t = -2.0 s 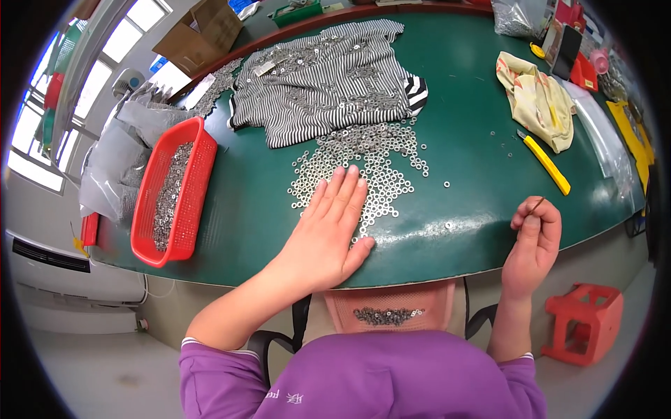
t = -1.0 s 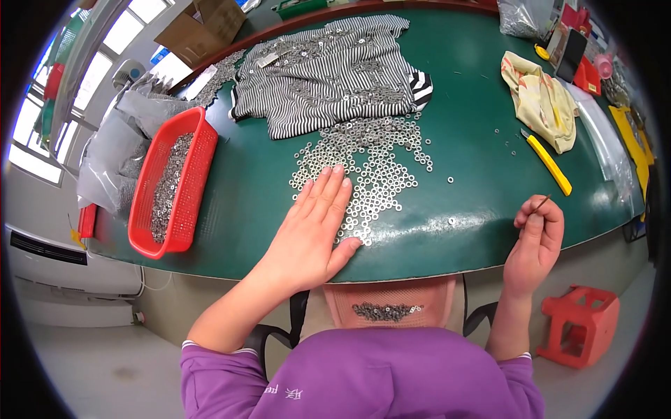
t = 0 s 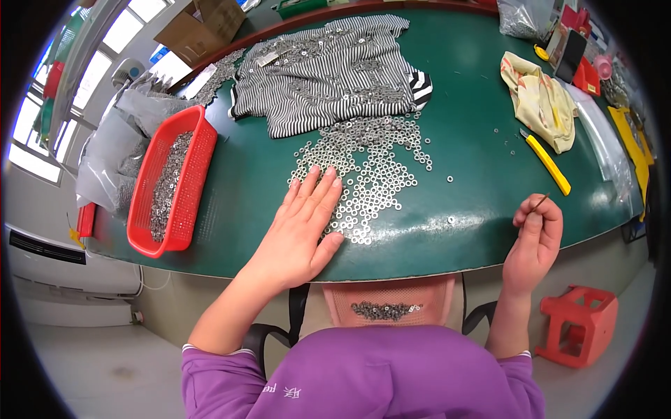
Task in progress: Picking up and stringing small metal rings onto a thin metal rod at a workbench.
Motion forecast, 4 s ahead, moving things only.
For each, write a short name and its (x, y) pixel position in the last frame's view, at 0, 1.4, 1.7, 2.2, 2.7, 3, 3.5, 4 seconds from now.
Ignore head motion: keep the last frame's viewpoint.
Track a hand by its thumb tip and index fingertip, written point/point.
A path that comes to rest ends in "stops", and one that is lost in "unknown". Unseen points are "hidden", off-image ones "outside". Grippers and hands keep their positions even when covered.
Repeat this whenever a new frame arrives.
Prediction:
thin brass-colored rod: (539, 203) (471, 180) (426, 172) (384, 173) (424, 172) (421, 172) (332, 248) (267, 233)
left hand: (340, 235)/(338, 181) (382, 255)/(383, 199) (378, 249)/(361, 188) (368, 233)/(344, 183) (369, 234)/(344, 183) (365, 228)/(350, 185) (316, 254)/(312, 235) (227, 228)/(245, 204)
right hand: (533, 212)/(530, 203) (492, 205)/(486, 188) (454, 180)/(454, 178) (412, 172)/(404, 164) (442, 175)/(438, 168) (440, 173)/(440, 164) (322, 256)/(320, 246) (293, 242)/(291, 234)

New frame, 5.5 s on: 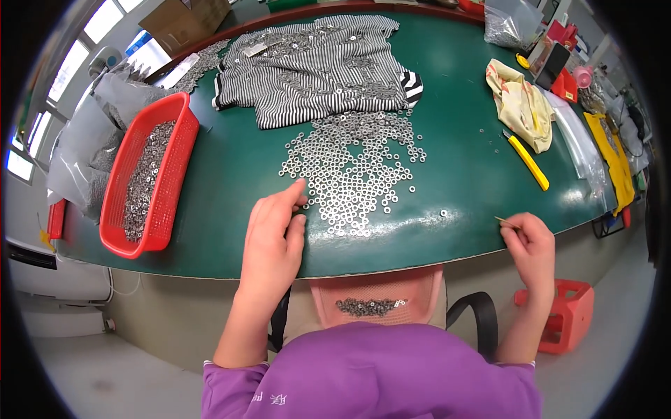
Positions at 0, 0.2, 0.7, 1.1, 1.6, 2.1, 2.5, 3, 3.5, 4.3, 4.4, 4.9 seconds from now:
thin brass-colored rod: (501, 219) (532, 234) (486, 197) (463, 211) (400, 229) (432, 228) (384, 236) (380, 277) (396, 224) (371, 280) (385, 268) (399, 218)
left hand: (295, 218)/(301, 180) (310, 225)/(317, 184) (292, 222)/(286, 162) (314, 238)/(302, 176) (323, 250)/(309, 186) (343, 251)/(344, 194) (316, 240)/(309, 188) (326, 279)/(357, 239) (324, 242)/(331, 186) (307, 241)/(294, 181) (314, 237)/(298, 177) (316, 238)/(312, 180)
right hand: (507, 231)/(509, 226) (526, 256)/(533, 250) (510, 216)/(501, 202) (491, 226)/(485, 214) (441, 238)/(429, 225) (468, 240)/(464, 230) (426, 241)/(418, 233) (427, 267)/(414, 263) (438, 230)/(429, 223) (419, 267)/(405, 265) (429, 261)/(420, 256) (439, 226)/(430, 218)

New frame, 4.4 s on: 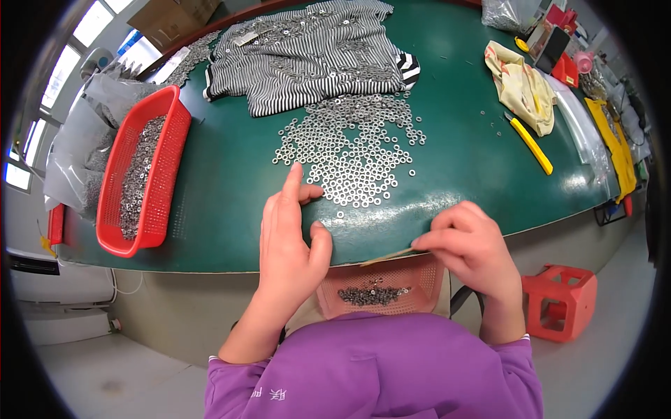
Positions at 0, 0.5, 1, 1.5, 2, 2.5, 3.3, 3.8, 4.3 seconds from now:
thin brass-colored rod: (388, 257) (402, 204) (351, 225) (431, 188) (393, 198) (352, 228) (418, 191) (365, 213) (413, 214)
left hand: (313, 225)/(294, 164) (315, 227)/(309, 166) (297, 225)/(283, 167) (321, 227)/(319, 164) (319, 226)/(316, 167) (305, 229)/(291, 170) (317, 229)/(321, 169) (307, 226)/(295, 165) (324, 219)/(315, 157)
right hand: (433, 249)/(424, 243) (443, 211)/(433, 203) (398, 224)/(385, 220) (469, 200)/(462, 190) (437, 203)/(428, 196) (399, 226)/(388, 220) (460, 198)/(452, 191) (410, 209)/(400, 203) (452, 215)/(444, 207)

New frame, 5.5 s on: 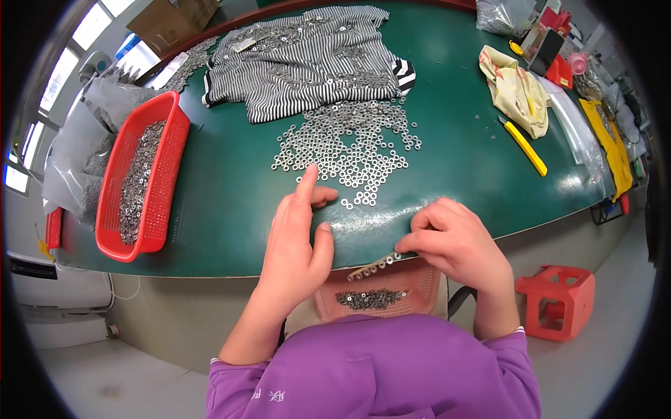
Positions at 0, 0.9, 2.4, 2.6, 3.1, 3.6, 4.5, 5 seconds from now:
thin brass-colored rod: (372, 265) (374, 213) (382, 206) (363, 208) (404, 230) (424, 181) (400, 187) (376, 194)
left hand: (321, 226)/(309, 163) (322, 226)/(335, 178) (321, 218)/(312, 158) (307, 216)/(300, 159) (328, 212)/(321, 154) (334, 214)/(335, 151) (335, 214)/(340, 153) (328, 209)/(318, 146)
right hand: (420, 249)/(407, 246) (415, 214)/(406, 207) (426, 211)/(417, 203) (407, 214)/(399, 207) (448, 227)/(440, 221) (459, 192)/(453, 184) (436, 197)/(430, 189) (418, 199)/(410, 192)

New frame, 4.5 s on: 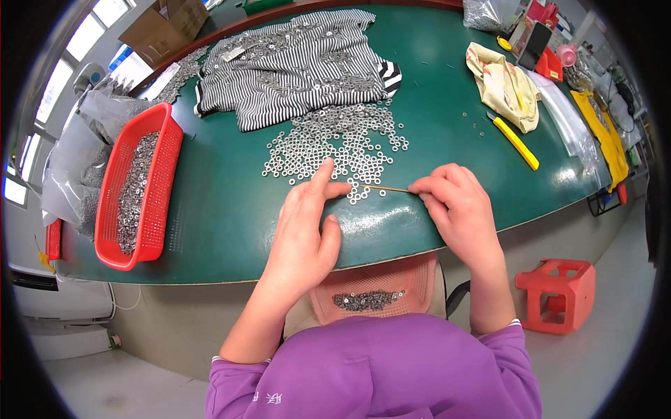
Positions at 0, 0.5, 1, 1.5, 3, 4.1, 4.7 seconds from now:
thin brass-colored rod: (389, 189) (365, 196) (362, 266) (403, 178) (396, 179) (346, 204) (403, 190)
left hand: (325, 217)/(327, 157) (318, 212)/(305, 151) (324, 218)/(322, 153) (332, 224)/(334, 157) (325, 216)/(323, 163) (296, 203)/(283, 157) (326, 217)/(327, 155)
right hand: (426, 196)/(419, 189) (407, 199)/(399, 193) (409, 247)/(397, 243) (441, 187)/(435, 180) (435, 186)/(430, 180) (388, 203)/(379, 197) (439, 200)/(433, 193)

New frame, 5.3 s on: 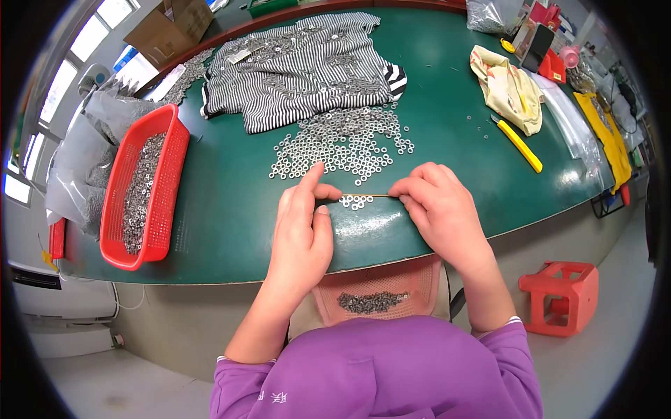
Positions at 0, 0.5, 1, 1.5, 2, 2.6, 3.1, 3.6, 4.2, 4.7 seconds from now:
thin brass-colored rod: (367, 195) (360, 214) (442, 165) (397, 176) (419, 194) (415, 205) (373, 213) (364, 240) (412, 198) (370, 212)
left hand: (319, 212)/(317, 164) (314, 210)/(305, 163) (297, 197)/(264, 162) (358, 222)/(346, 173) (323, 219)/(311, 167) (324, 223)/(335, 173) (316, 220)/(306, 164) (312, 220)/(300, 164) (322, 224)/(335, 169) (315, 219)/(329, 172)
right hand: (407, 199)/(400, 192) (402, 210)/(394, 204) (469, 184)/(465, 177) (432, 190)/(427, 181) (453, 205)/(448, 199) (451, 214)/(446, 207) (416, 215)/(407, 209) (406, 234)/(395, 231) (452, 206)/(445, 198) (411, 216)/(403, 208)

